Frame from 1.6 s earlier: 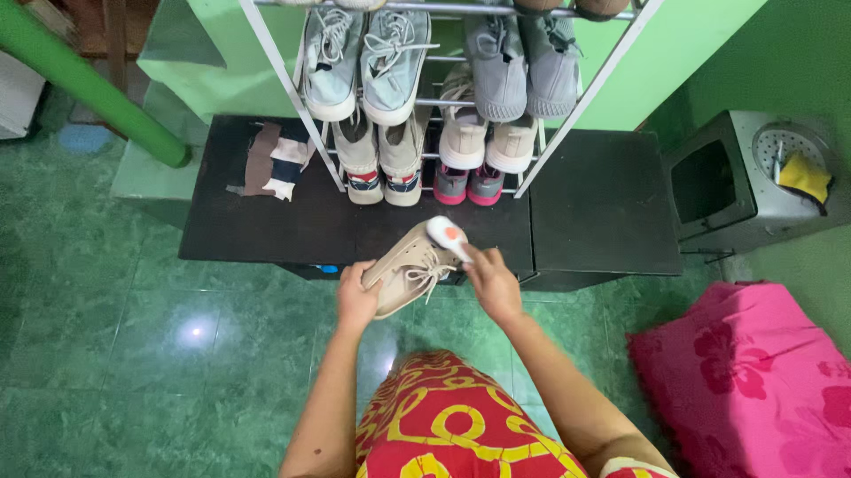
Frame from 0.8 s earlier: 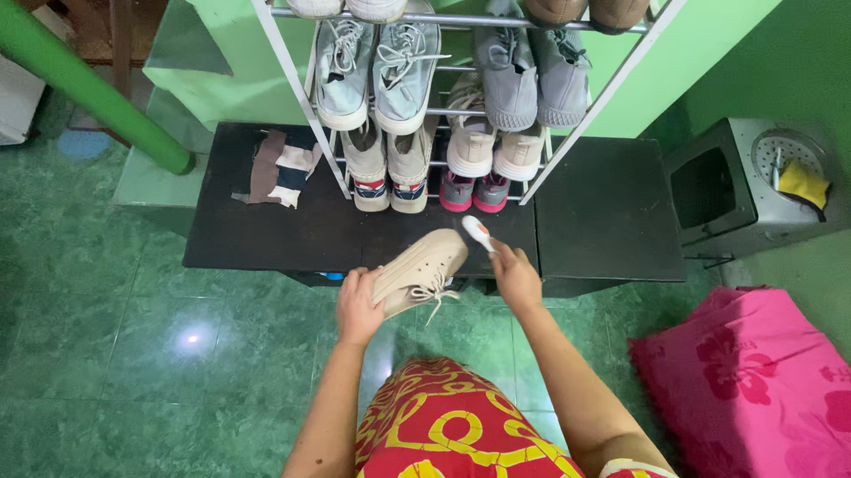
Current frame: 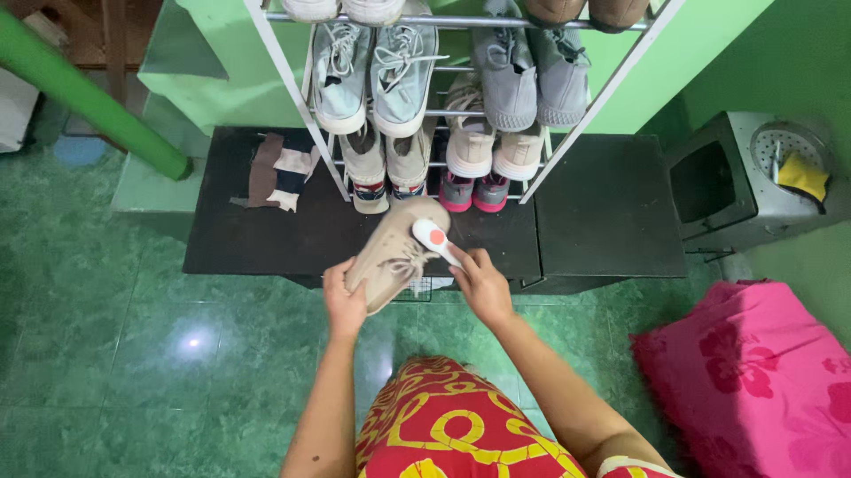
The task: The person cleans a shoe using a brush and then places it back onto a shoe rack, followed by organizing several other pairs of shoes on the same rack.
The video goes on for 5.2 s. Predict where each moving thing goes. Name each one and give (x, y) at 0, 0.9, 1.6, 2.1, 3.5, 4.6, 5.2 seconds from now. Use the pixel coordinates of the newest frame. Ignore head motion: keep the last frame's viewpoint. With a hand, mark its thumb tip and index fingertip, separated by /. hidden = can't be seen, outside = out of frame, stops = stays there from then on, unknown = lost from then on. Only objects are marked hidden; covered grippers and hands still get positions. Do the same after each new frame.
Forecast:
beige perforated lace-up shoe: (395, 254) (391, 257) (408, 265) (389, 256) (416, 294) (394, 270) (392, 277)
white brush with orange dot: (436, 242) (433, 241) (476, 228) (471, 240) (409, 268) (405, 259) (398, 264)
left hand: (364, 281)/(353, 261) (359, 281)/(348, 264) (369, 290)/(364, 265) (354, 285)/(343, 263) (390, 291)/(375, 270) (378, 296)/(351, 273) (371, 302)/(350, 277)
right hand: (452, 271)/(452, 248) (451, 270)/(449, 248) (488, 248)/(489, 231) (479, 258)/(481, 249) (446, 287)/(424, 259) (426, 283)/(425, 264) (415, 291)/(414, 269)

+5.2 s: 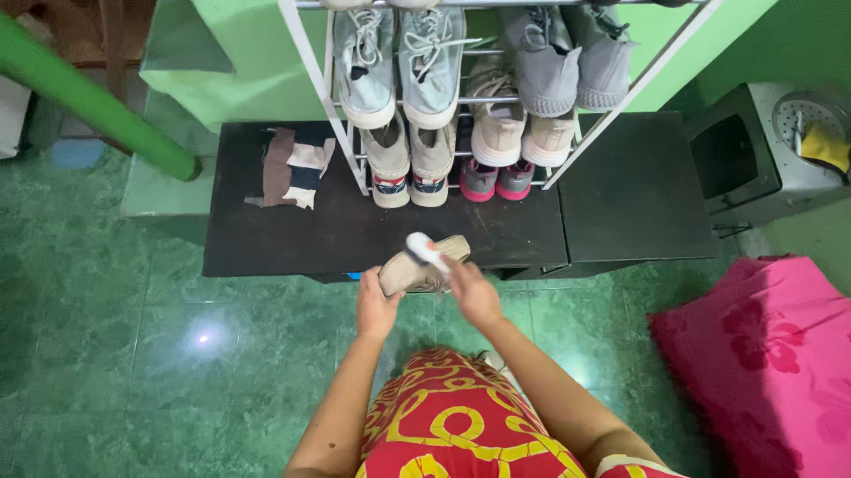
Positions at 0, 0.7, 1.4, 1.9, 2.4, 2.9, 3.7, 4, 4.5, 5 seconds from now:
beige perforated lace-up shoe: (423, 267) (418, 263) (432, 245) (440, 236) (441, 239) (431, 247) (392, 218) (384, 215) (355, 201) (378, 201)
white brush with orange dot: (429, 254) (481, 246) (477, 228) (493, 224) (511, 208) (483, 208) (449, 222) (450, 223) (418, 250) (422, 246)
left hand: (403, 293)/(380, 269) (398, 292)/(368, 259) (412, 277)/(382, 244) (416, 269)/(386, 231) (413, 261)/(384, 222) (394, 260)/(359, 211) (389, 243)/(404, 233) (380, 239)/(393, 229) (358, 232)/(364, 224) (386, 235)/(369, 219)
right hand: (449, 281)/(446, 258) (485, 269)/(490, 251) (491, 253)/(487, 233) (514, 244)/(501, 228) (516, 233)/(527, 211) (491, 239)/(501, 226) (441, 257)/(450, 254) (451, 247)/(457, 240) (446, 261)/(432, 246) (440, 263)/(429, 245)

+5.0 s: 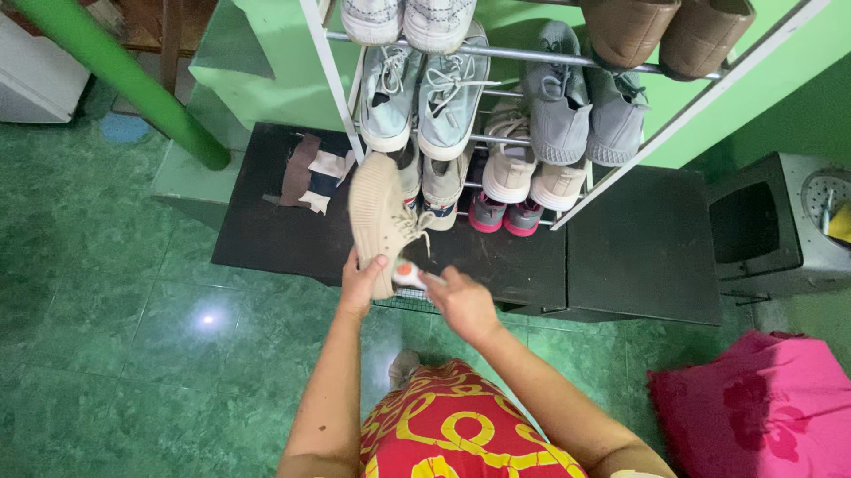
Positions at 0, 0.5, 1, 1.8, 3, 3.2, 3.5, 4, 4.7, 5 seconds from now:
beige perforated lace-up shoe: (382, 223) (367, 230) (356, 231) (376, 247) (430, 295) (432, 296) (441, 301) (454, 288) (443, 275) (440, 276)
white brush with orange dot: (414, 276) (418, 267) (403, 282) (431, 266) (461, 240) (496, 236) (501, 236) (515, 234) (467, 252) (475, 247)
left hand: (383, 257)/(371, 239) (368, 259)/(362, 246) (352, 258)/(365, 249) (379, 266)/(372, 259) (421, 305)/(415, 296) (418, 305)/(420, 302) (419, 301)/(433, 313) (445, 311)/(431, 260) (426, 293)/(423, 257) (421, 294)/(421, 256)
right hand: (428, 296)/(421, 276) (443, 278)/(435, 269) (425, 294)/(416, 280) (451, 283)/(444, 263) (477, 267)/(478, 246) (499, 257)/(510, 240) (491, 261)/(489, 265) (496, 256)/(503, 265) (482, 278)/(482, 257) (491, 276)/(492, 256)

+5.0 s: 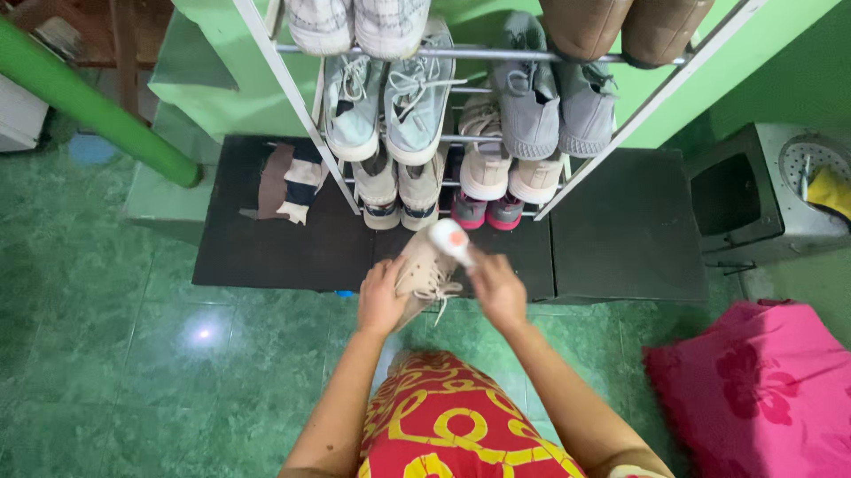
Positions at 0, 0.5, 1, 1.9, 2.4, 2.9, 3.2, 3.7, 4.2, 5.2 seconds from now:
beige perforated lace-up shoe: (423, 275) (420, 276) (405, 277) (416, 289) (437, 301) (440, 298) (441, 284) (423, 277) (434, 298) (430, 314)
white brush with orange dot: (453, 243) (451, 250) (461, 258) (486, 239) (499, 234) (498, 251) (506, 254) (489, 266) (476, 254) (485, 244)
left hand: (406, 294)/(402, 256) (404, 281)/(395, 251) (386, 276)/(379, 256) (391, 282)/(401, 277) (413, 298)/(417, 275) (414, 298)/(408, 257) (410, 275)/(401, 275) (423, 281)/(414, 266) (422, 301)/(419, 283) (435, 311)/(427, 303)
right hand: (471, 271)/(471, 251) (468, 275)/(466, 255) (476, 278)/(473, 259) (497, 269)/(498, 247) (494, 258)/(498, 249) (491, 278)/(494, 274) (490, 279)/(499, 271) (481, 293)/(494, 281) (486, 280)/(491, 258) (497, 266)/(499, 247)

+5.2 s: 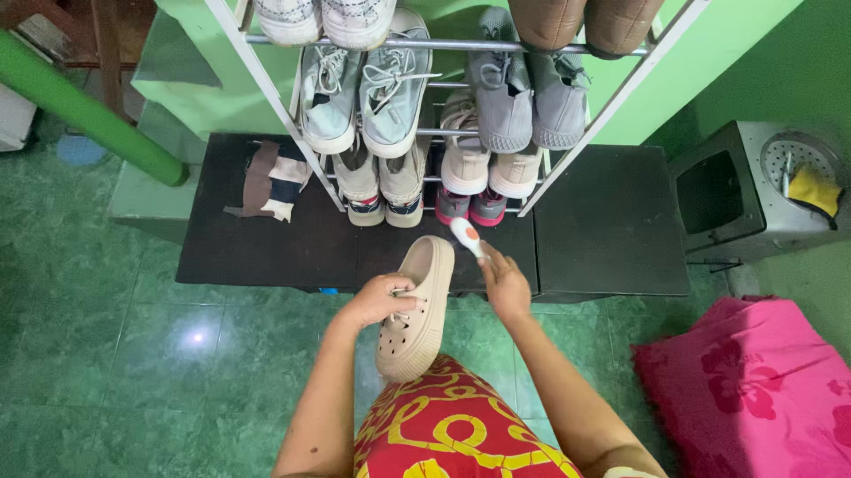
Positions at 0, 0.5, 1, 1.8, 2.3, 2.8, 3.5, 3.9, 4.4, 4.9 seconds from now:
beige perforated lace-up shoe: (415, 308) (413, 300) (425, 295) (404, 266) (395, 269) (412, 274) (419, 265) stops
white brush with orange dot: (469, 239) (473, 238) (465, 244) (470, 259) (434, 284) (464, 245) (436, 251) (428, 245) (431, 237) (452, 222)
left hand: (420, 305)/(413, 297) (422, 311)/(416, 298) (421, 322)/(429, 311) (432, 285)/(398, 280) (398, 303)/(386, 283) (388, 302)/(382, 271) (389, 295)/(391, 258) (393, 292)/(390, 265) (394, 285)/(396, 265) (393, 280)/(397, 265)
right hand: (481, 260)/(483, 243) (477, 257)/(487, 243) (470, 275)/(483, 258) (442, 290)/(470, 279) (450, 308)/(452, 289) (475, 271)/(481, 255) (453, 274)/(456, 255) (447, 271)/(450, 251) (447, 263)/(451, 243) (463, 246)/(470, 229)

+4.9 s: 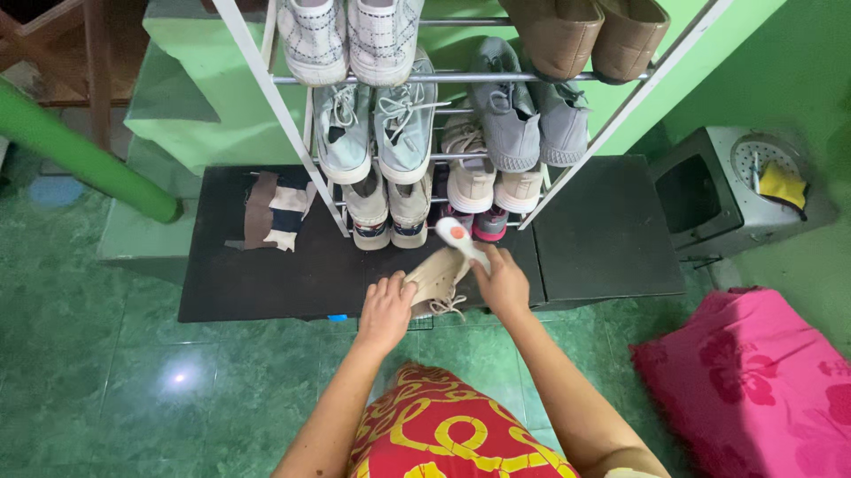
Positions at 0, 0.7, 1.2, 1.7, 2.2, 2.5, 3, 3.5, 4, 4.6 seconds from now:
beige perforated lace-up shoe: (432, 279) (431, 271) (426, 276) (426, 283) (440, 274) (445, 280) (446, 295) (450, 307) (425, 292) (413, 274)
white brush with orange dot: (460, 240) (477, 234) (470, 240) (502, 238) (486, 247) (481, 250) (468, 249) (457, 257) (467, 272) (438, 285)
left hand: (406, 302)/(409, 286) (403, 301)/(404, 277) (397, 295)/(391, 276) (396, 301)/(389, 287) (415, 298)/(402, 284) (429, 310)/(412, 296) (446, 299)/(443, 259) (445, 291)/(437, 272) (423, 285)/(410, 269) (421, 277)/(401, 258)
right hand: (473, 263)/(478, 246) (487, 256)/(493, 240) (482, 264)/(488, 247) (504, 260)/(516, 248) (455, 284)/(477, 275) (467, 291)/(475, 276) (469, 290)/(475, 276) (466, 289)/(473, 278) (474, 295)/(483, 277) (454, 306)/(449, 284)

